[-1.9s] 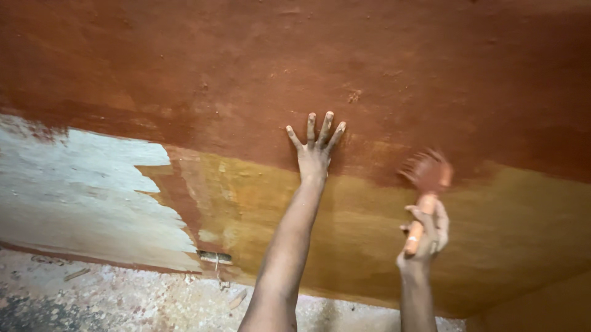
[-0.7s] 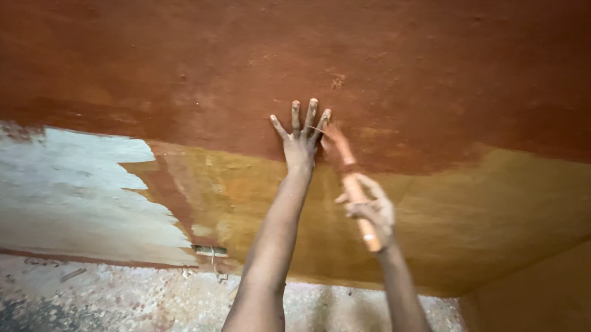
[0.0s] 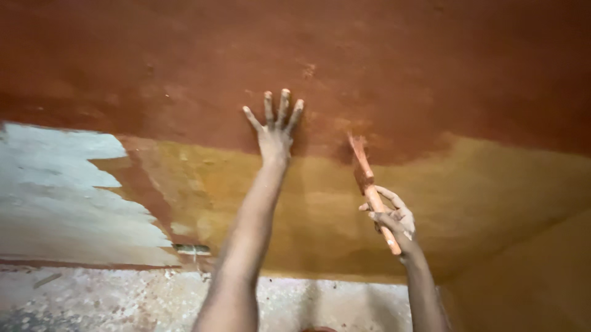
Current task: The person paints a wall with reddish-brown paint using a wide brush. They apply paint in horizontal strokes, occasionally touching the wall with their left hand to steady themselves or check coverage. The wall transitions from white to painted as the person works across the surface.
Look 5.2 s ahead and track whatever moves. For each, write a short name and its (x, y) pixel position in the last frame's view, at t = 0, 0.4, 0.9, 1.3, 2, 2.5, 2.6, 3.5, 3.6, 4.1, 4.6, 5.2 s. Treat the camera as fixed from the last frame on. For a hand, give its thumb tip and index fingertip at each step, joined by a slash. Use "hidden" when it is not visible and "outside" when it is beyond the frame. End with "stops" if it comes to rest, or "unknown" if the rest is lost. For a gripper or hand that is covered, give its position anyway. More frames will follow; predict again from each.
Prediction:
wide orange paintbrush: (368, 184) (427, 191) (481, 172) (410, 199) (416, 200) (485, 159) (433, 187) (435, 181) (465, 157) (413, 202) (450, 159) (462, 150)
left hand: (275, 129)/(301, 97) (353, 171)/(388, 136) (366, 168)/(417, 129) (370, 154)/(419, 127) (370, 142)/(419, 123) (366, 168)/(412, 127) (365, 168)/(413, 127) (365, 166)/(415, 127) (366, 166)/(414, 126) (369, 152)/(419, 124) (368, 166)/(417, 128) (367, 168)/(411, 126)
right hand: (373, 214)/(376, 188) (425, 216)/(432, 192) (472, 198)/(488, 171) (424, 224)/(419, 196) (429, 226)/(427, 201) (468, 193)/(488, 164) (440, 218)/(444, 188) (435, 205)/(446, 172) (454, 188)/(478, 155) (418, 222)/(417, 192) (438, 192)/(458, 164) (449, 178)/(470, 147)

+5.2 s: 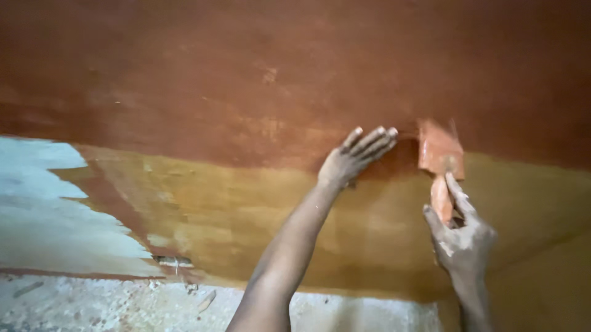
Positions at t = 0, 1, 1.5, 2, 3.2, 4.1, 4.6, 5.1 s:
wide orange paintbrush: (440, 177) (314, 201) (298, 176) (349, 183) (301, 157) (277, 176) (313, 151) (299, 132)
left hand: (345, 184)/(392, 143) (241, 136)/(272, 92) (194, 141)/(206, 101) (194, 166)/(202, 122) (228, 116)/(239, 68) (242, 140)/(267, 81) (245, 138)/(276, 81) (247, 118)/(273, 79)
right hand: (423, 207)/(449, 174) (319, 238)/(327, 206) (285, 200)/(306, 177) (334, 209)/(354, 191) (276, 187)/(309, 166) (272, 208)/(286, 169) (289, 189)/(319, 155) (288, 167)/(312, 126)

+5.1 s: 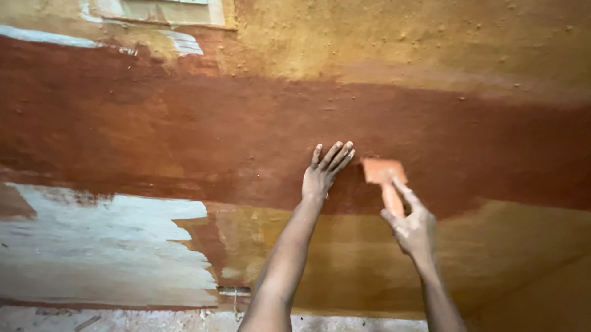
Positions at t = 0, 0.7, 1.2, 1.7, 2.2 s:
wide orange paintbrush: (389, 187) (380, 211) (354, 245) (390, 215) (342, 225)
left hand: (323, 173)/(355, 149) (324, 189)/(356, 149) (323, 193)/(357, 150) (363, 210)/(344, 178) (350, 244)/(329, 232)
right hand: (384, 212)/(399, 183) (374, 236)/(389, 210) (350, 263)/(358, 237) (378, 238)/(394, 219) (378, 221)/(394, 181)

